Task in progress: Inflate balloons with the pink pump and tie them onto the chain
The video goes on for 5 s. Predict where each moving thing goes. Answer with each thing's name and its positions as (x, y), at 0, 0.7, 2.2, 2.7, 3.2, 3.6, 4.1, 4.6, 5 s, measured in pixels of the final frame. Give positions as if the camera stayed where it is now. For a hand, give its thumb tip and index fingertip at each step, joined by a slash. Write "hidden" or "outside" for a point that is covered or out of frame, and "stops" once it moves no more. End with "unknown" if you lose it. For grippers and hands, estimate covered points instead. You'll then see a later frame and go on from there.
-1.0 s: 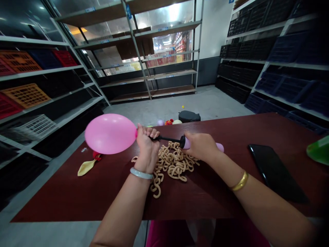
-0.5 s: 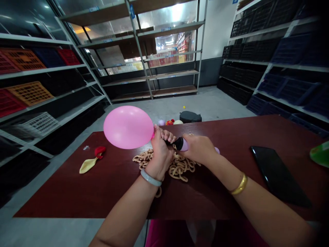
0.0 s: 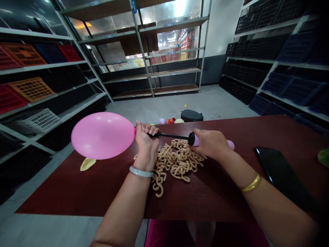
pink balloon: (103, 136) (113, 125) (104, 130) (131, 128) (104, 129) (125, 130) (94, 122) (124, 130) (105, 127)
pink hand pump: (195, 140) (191, 143) (195, 141) (191, 144) (194, 142) (192, 145) (194, 139) (191, 145) (192, 142)
left hand: (138, 119)/(144, 132) (143, 119)/(151, 132) (141, 120)/(150, 127) (159, 123)/(165, 136) (141, 120)/(147, 132) (161, 125)/(167, 137) (135, 118)/(139, 129) (162, 125)/(168, 138) (142, 119)/(143, 130)
right hand: (189, 145)/(195, 137) (184, 148)/(191, 142) (188, 146)/(194, 138) (183, 148)/(190, 142) (188, 146)/(193, 139) (182, 149)/(189, 142) (189, 144)/(196, 137) (183, 149)/(188, 143) (186, 146)/(193, 141)

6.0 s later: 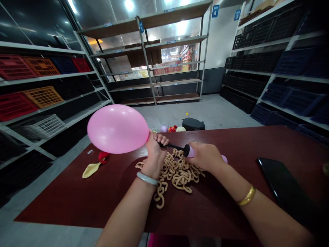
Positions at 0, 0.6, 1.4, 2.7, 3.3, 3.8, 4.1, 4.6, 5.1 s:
pink balloon: (118, 129) (115, 137) (101, 134) (105, 133) (137, 131) (133, 133) (125, 123) (181, 116) (199, 109)
pink hand pump: (192, 152) (195, 151) (192, 150) (194, 151) (195, 156) (195, 154) (220, 144) (233, 157) (233, 157)
left hand: (151, 128)/(156, 140) (156, 130)/(162, 142) (140, 127)/(144, 137) (141, 127)/(142, 137) (168, 135)/(171, 146) (162, 133)/(165, 141) (155, 130)/(159, 135) (190, 143)/(187, 152) (197, 151)/(194, 154)
right hand: (186, 155)/(193, 151) (187, 155)/(194, 146) (190, 155)/(196, 149) (191, 155)/(197, 149) (186, 159)/(187, 146) (186, 157)/(183, 145) (204, 143)/(206, 135) (191, 147)/(189, 142) (193, 142)/(192, 145)

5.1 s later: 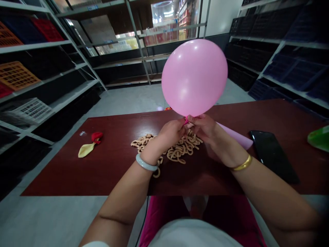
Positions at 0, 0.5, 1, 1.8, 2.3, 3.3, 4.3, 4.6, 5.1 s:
pink balloon: (194, 78) (193, 76) (183, 90) (169, 86) (165, 86) (186, 79) (168, 88) (164, 94) (169, 83)
beige chain link: hidden hidden hidden (168, 116) (169, 111) (166, 112) (175, 118) (175, 117) (177, 116)
left hand: (191, 126)/(187, 129) (190, 126)/(189, 129) (158, 105)/(158, 109) (166, 108)/(167, 108) (171, 110)/(170, 115) (169, 110)/(164, 113) (172, 113)/(175, 119) (174, 112)/(176, 119) (176, 114)/(178, 117)
right hand: (186, 117)/(185, 120) (188, 116)/(188, 119) (177, 152)/(175, 151) (171, 111)/(166, 112) (165, 104)/(165, 104) (165, 112)/(162, 115) (176, 114)/(176, 112) (177, 111)/(178, 114) (179, 110)/(178, 111)

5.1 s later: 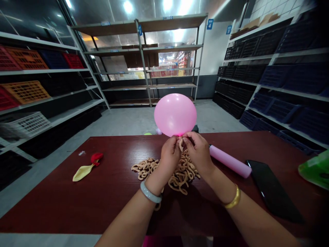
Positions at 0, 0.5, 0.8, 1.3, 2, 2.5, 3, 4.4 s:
pink balloon: (175, 115) (175, 116) (178, 106) (175, 117) (176, 107) (178, 109) (182, 114) (196, 105)

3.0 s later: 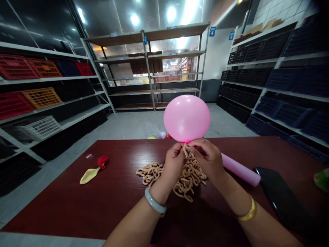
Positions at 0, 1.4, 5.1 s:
pink balloon: (187, 119) (201, 110) hidden
red balloon: (103, 161) (103, 161) (133, 139)
right hand: (191, 148)/(187, 147) (193, 147)/(192, 146) (143, 137)/(148, 135)

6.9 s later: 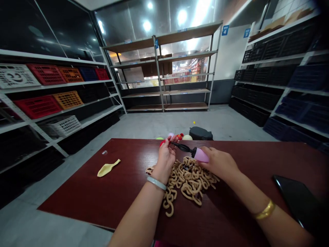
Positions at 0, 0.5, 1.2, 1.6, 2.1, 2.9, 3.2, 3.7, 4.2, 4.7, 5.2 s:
pink hand pump: (203, 156) (204, 156) (205, 156) (199, 160) (194, 162) (199, 162) (197, 161) (206, 156) (203, 158) (215, 150) (211, 158)
red balloon: (163, 143) (169, 143) (171, 142) (164, 148) (143, 138) (157, 145) (147, 137) (143, 141) (161, 141) (148, 141) (163, 140)
left hand: (168, 139)/(171, 137) (177, 139)/(179, 138) (181, 140)/(184, 136) (173, 137)/(178, 143) (155, 131)/(157, 144) (174, 139)/(178, 152) (163, 134)/(164, 146) (163, 134)/(165, 147) (177, 137)/(180, 149) (163, 133)/(167, 145) (180, 138)/(185, 151)
right hand: (199, 160)/(201, 151) (201, 162)/(202, 152) (200, 161)/(201, 149) (196, 166)/(197, 156) (195, 169)/(196, 160) (196, 168)/(200, 161) (196, 168)/(198, 160) (206, 163)/(208, 154) (200, 160)/(201, 152) (213, 153)/(214, 145) (204, 158)/(206, 152)

